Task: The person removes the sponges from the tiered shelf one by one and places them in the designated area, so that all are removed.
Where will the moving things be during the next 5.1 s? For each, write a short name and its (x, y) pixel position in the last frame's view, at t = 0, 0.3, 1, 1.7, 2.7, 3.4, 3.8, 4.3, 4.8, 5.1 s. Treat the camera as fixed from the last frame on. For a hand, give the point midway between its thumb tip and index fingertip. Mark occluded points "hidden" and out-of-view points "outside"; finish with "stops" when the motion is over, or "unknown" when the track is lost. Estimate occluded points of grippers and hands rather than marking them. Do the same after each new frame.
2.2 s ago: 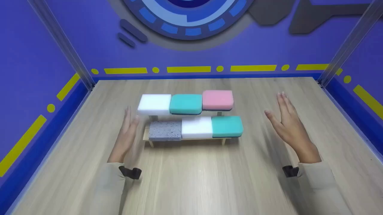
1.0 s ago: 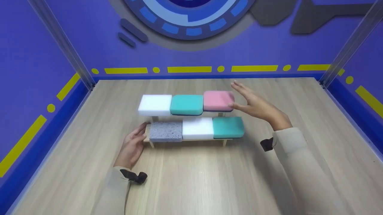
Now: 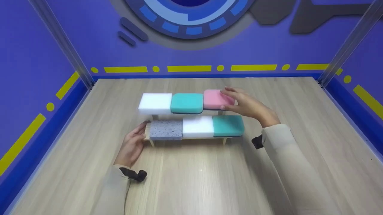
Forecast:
pink sponge: (219, 99) (219, 99) (224, 99) (236, 99) (249, 103) (251, 109) (252, 109) (252, 110) stops
right hand: (223, 102) (223, 103) (228, 103) (241, 102) (254, 106) (257, 112) (258, 112) (258, 112) (257, 115) (256, 115)

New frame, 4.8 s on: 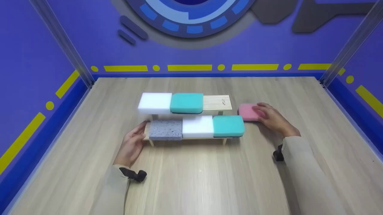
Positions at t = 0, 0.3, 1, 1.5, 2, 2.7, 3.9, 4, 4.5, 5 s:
right hand: (257, 115) (257, 115) (259, 111) (259, 104) (250, 97) (232, 95) (198, 101) (196, 102) (192, 104) (192, 106)

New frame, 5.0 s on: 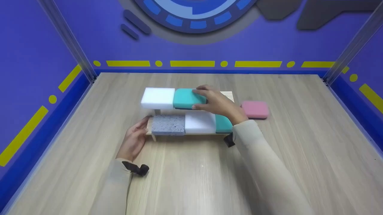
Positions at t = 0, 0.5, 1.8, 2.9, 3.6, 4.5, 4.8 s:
teal sponge: (190, 99) (191, 99) (203, 97) (224, 95) (235, 95) (248, 94) (252, 94)
right hand: (195, 101) (195, 101) (208, 100) (229, 98) (239, 97) (252, 97) (256, 97)

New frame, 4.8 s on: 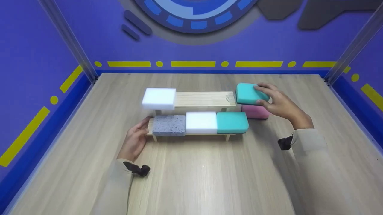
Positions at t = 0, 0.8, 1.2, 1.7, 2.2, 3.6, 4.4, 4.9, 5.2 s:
teal sponge: (253, 94) (265, 98) (269, 101) (271, 102) (277, 104) (288, 108) (283, 111) stops
right hand: (257, 97) (269, 102) (273, 104) (276, 105) (280, 107) (292, 109) (287, 113) stops

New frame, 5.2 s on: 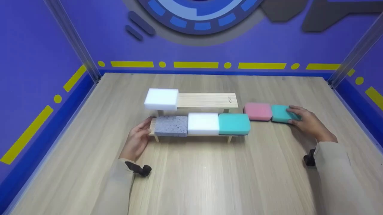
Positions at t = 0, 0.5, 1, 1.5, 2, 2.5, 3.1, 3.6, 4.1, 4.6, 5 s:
right hand: (289, 118) (289, 115) (286, 109) (279, 104) (270, 101) (260, 99) (246, 94) (235, 92) (221, 92) (206, 94) (196, 96)

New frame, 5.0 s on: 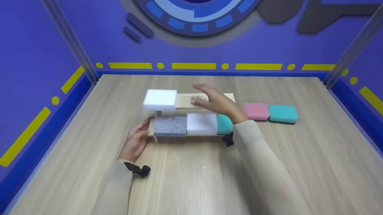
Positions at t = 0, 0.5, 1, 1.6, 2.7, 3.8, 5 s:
white sponge: (160, 100) (160, 100) (160, 100) (160, 99) (161, 100) (172, 100) (191, 101)
right hand: (194, 96) (183, 98) (175, 99) (172, 102) (173, 104) (185, 103) (204, 103)

